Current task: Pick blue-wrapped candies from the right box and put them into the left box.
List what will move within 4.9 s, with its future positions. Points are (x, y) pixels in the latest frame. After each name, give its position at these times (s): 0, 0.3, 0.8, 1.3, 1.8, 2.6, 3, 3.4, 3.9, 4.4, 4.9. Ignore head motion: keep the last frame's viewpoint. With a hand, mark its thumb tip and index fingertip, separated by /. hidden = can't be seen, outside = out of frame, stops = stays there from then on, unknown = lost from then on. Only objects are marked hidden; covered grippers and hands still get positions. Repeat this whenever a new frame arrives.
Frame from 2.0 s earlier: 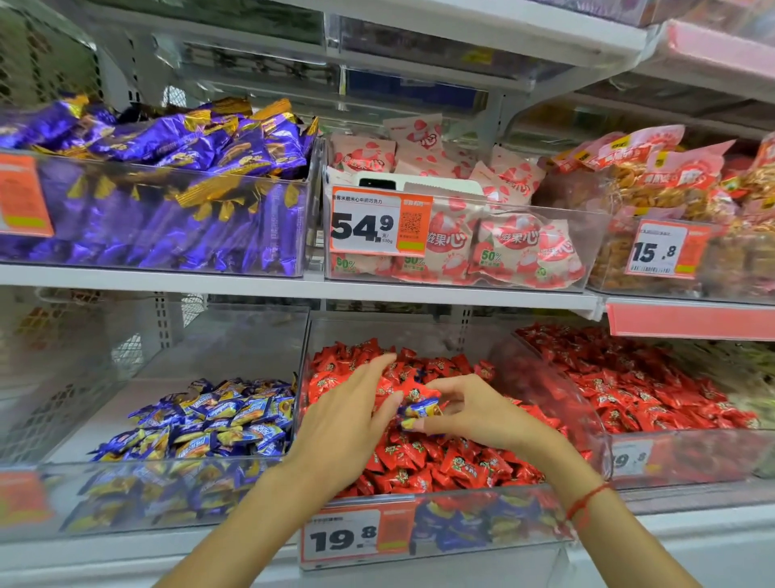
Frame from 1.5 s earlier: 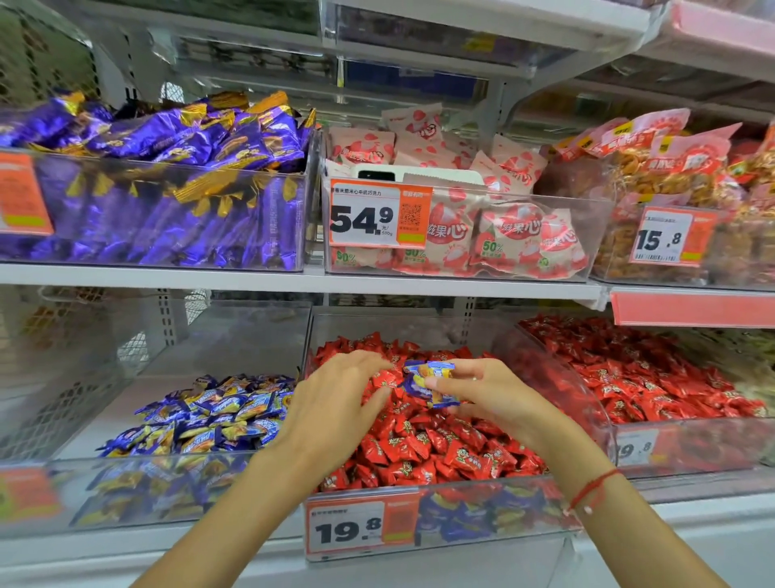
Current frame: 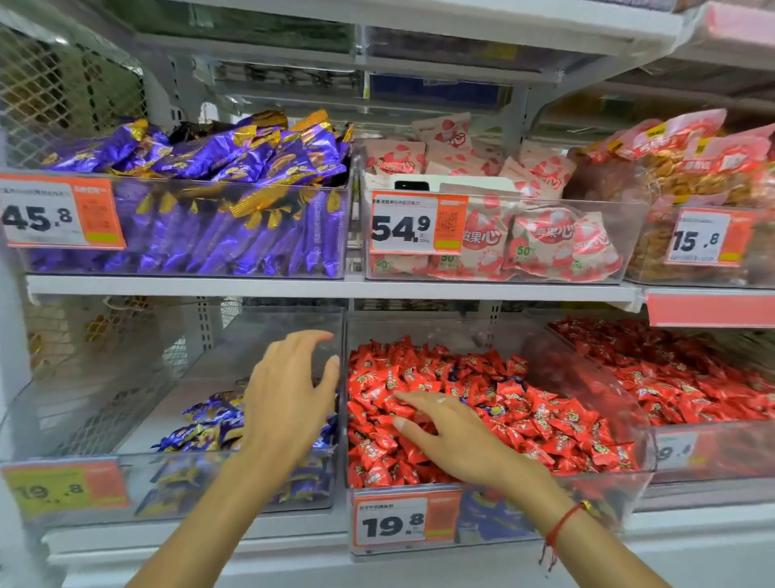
blue-wrapped candy: hidden hidden (491, 379) (420, 358) (420, 373) (417, 371) (402, 366) (399, 369) (416, 378) (327, 345) hidden
blue-wrapped candy: hidden hidden hidden hidden (474, 393) (429, 362) (416, 361) (413, 363) (437, 359) hidden hidden
blue-wrapped candy: hidden hidden hidden hidden hidden hidden hidden (452, 377) (471, 362) (452, 371) (420, 353)
left hand: (334, 355)/(331, 330) (441, 410)/(449, 382) (438, 421)/(445, 395) (436, 360)/(446, 355) (436, 371)/(440, 374) (435, 376)/(424, 353) (420, 369)/(416, 345) (418, 371)/(413, 350) (436, 370)/(426, 349) (344, 345)/(325, 356) (387, 343)/(393, 350)
right hand: (394, 416)/(392, 385) (497, 384)/(475, 379) (485, 388)/(511, 408) (448, 385)/(440, 370) (469, 399)/(485, 405) (455, 350)/(440, 354) (449, 368)/(441, 359) (445, 386)/(447, 369) (451, 370)/(448, 366) (433, 364)/(432, 372) (416, 350)/(395, 342)

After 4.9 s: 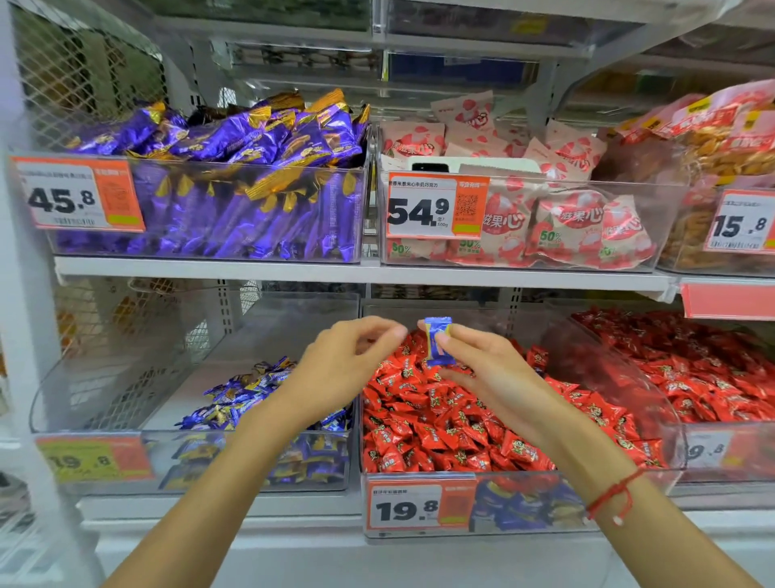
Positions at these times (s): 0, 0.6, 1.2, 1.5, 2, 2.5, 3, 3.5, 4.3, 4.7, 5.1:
bunch of blue-wrapped candies: hidden hidden hidden hidden hidden hidden (546, 384) (521, 384) (523, 345) (515, 347) (478, 346)
left hand: (403, 330)/(409, 338) (327, 358)/(329, 335) (457, 424)/(473, 400) (453, 405)/(472, 385) (463, 351)/(488, 347) (550, 403)/(552, 385) (497, 395)/(487, 391) (502, 381)/(494, 368) (519, 361)/(507, 361) (493, 349)/(498, 342) (482, 349)/(487, 335)
right hand: (433, 338)/(412, 329) (417, 384)/(405, 378) (570, 376)/(555, 368) (510, 394)/(532, 383) (512, 378)/(493, 362) (630, 390)/(603, 353) (612, 376)/(586, 361) (526, 396)/(514, 384) (509, 347)/(500, 329) (521, 348)/(524, 341) (528, 363)/(513, 362)

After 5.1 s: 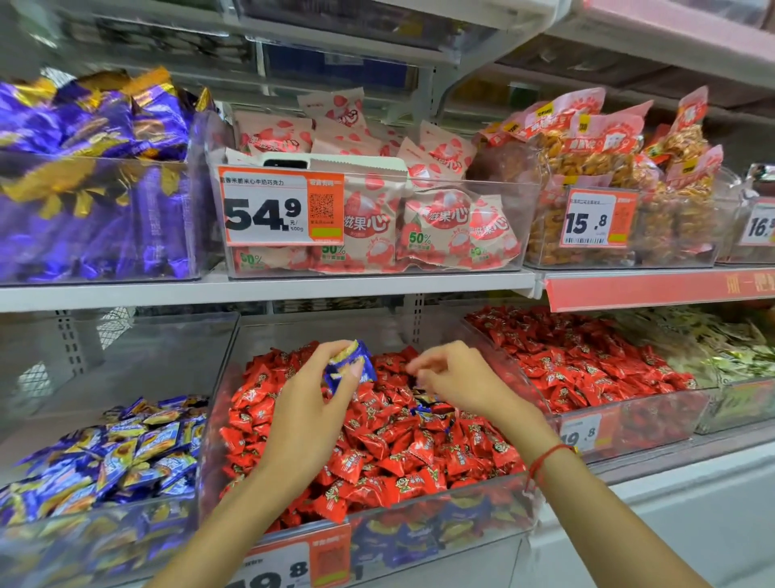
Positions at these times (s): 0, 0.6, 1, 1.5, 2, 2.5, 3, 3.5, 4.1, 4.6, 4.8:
bunch of blue-wrapped candies: (349, 364) (358, 400) (353, 402) (356, 415) (356, 405) (352, 399) (45, 415) hidden hidden hidden hidden
blue-wrapped candy: (425, 400) (403, 376) (360, 369) (348, 392) (344, 388) (339, 379) hidden hidden hidden hidden hidden
blue-wrapped candy: hidden hidden hidden (423, 387) (420, 386) (392, 357) (160, 391) hidden hidden hidden hidden
left hand: (359, 365)/(364, 349) (368, 389)/(370, 380) (363, 388)/(346, 349) (372, 401)/(368, 385) (372, 398)/(369, 387) (373, 389)/(371, 377) (89, 409)/(82, 377) (147, 423)/(167, 397) (413, 374)/(423, 372) (410, 402)/(412, 399) (416, 404)/(410, 393)
right hand: (417, 372)/(404, 372) (398, 375)/(412, 367) (368, 367)/(370, 363) (440, 356)/(432, 358) (422, 385)/(415, 370) (386, 365)/(388, 356) (143, 408)/(138, 369) (277, 410)/(276, 387) (512, 435)/(487, 390) (509, 417)/(490, 368) (508, 408)/(501, 347)

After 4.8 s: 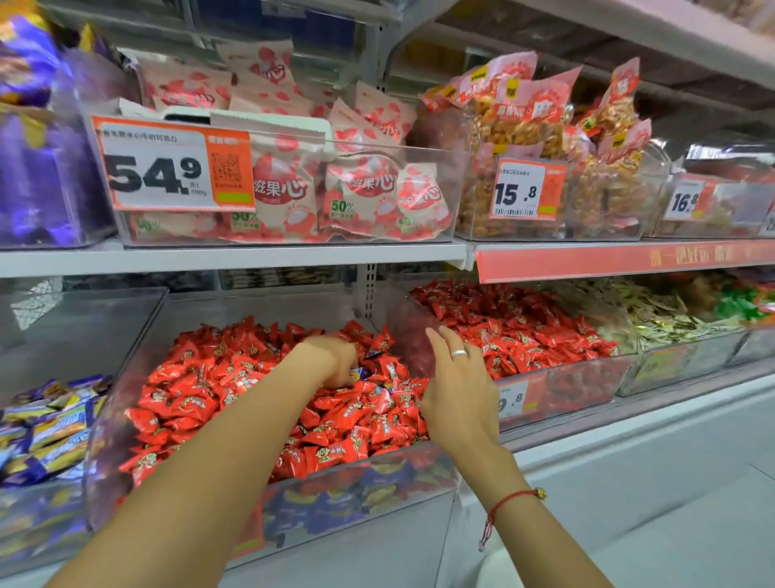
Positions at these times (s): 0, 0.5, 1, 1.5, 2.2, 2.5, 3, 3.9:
blue-wrapped candy: (358, 375) (293, 379) (260, 403) (256, 399) (255, 362) (265, 365) (178, 338) hidden
blue-wrapped candy: hidden hidden hidden (357, 374) (320, 344) (292, 352) (199, 323) hidden
red-wrapped candy: hidden hidden hidden hidden (331, 359) (316, 364) (261, 342) hidden
left hand: (355, 377)/(352, 366) (306, 382)/(285, 377) (279, 402)/(269, 394) (279, 392)/(270, 389) (264, 363)/(260, 379) (276, 363)/(279, 355) (193, 336)/(190, 338) (307, 416)/(344, 408)
right hand: (438, 377)/(434, 319) (420, 366)/(424, 329) (362, 365)/(355, 365) (357, 387)/(349, 386) (327, 339)/(313, 336) (300, 342)/(294, 344) (250, 349)/(247, 324) (419, 352)/(383, 340)

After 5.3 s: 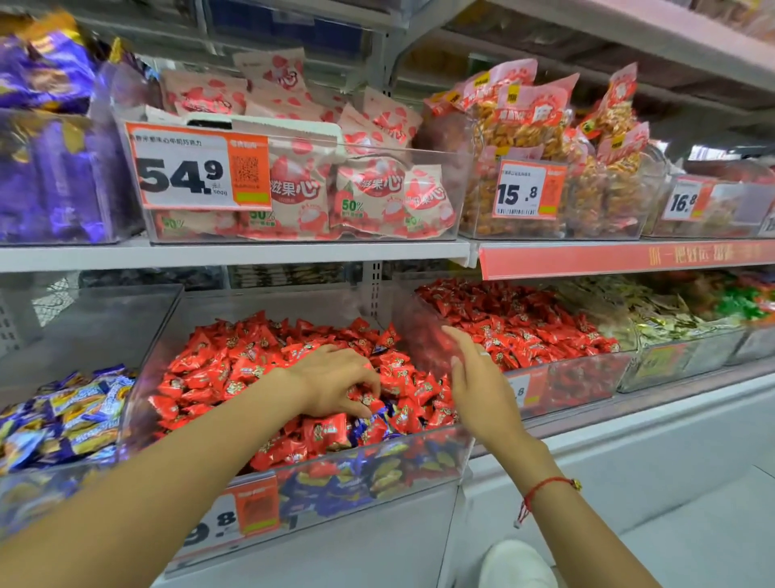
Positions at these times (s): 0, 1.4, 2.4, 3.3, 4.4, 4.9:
blue-wrapped candy: (369, 428) (375, 363) (300, 366) (294, 359) (252, 369) (82, 377)
blue-wrapped candy: hidden hidden hidden (387, 419) (270, 331) hidden
left hand: (373, 410)/(380, 391) (343, 362)/(340, 337) (305, 373)/(308, 362) (280, 360)/(288, 377) (257, 309)/(287, 324) (93, 366)/(101, 339)
right hand: (454, 355)/(442, 324) (366, 381)/(369, 352) (345, 371)/(347, 359) (400, 417)/(382, 410) (282, 334)/(284, 319) (316, 375)/(302, 367)

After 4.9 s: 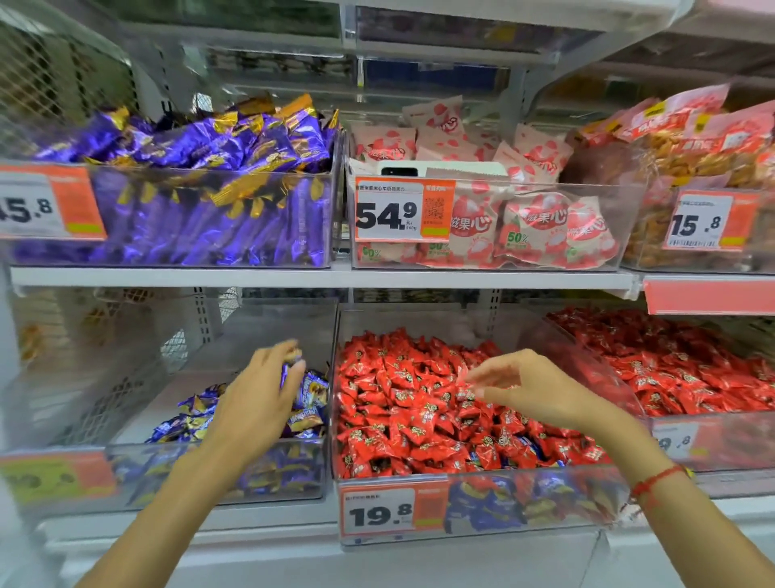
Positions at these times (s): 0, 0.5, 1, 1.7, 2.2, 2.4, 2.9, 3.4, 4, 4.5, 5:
bunch of blue-wrapped candies: hidden hidden hidden (489, 360) (481, 370) (463, 371) (434, 374) (435, 379) (418, 365) (409, 351) hidden
left hand: (299, 363)/(299, 342) (475, 422)/(498, 409) (458, 423)/(470, 405) (462, 379)/(458, 364) (436, 369)/(442, 373) (413, 355)/(420, 356) (439, 352)/(443, 348) (447, 361)/(437, 342) (427, 347)/(426, 333) (422, 337)/(431, 321) (321, 399)/(319, 373)
right hand: (471, 393)/(459, 384) (544, 417)/(527, 420) (524, 444)/(518, 429) (465, 371)/(460, 374) (474, 368)/(467, 377) (456, 377)/(461, 398) (432, 397)/(430, 369) (446, 363)/(448, 356) (434, 389)/(436, 349) (432, 365)/(428, 349) (466, 438)/(441, 413)

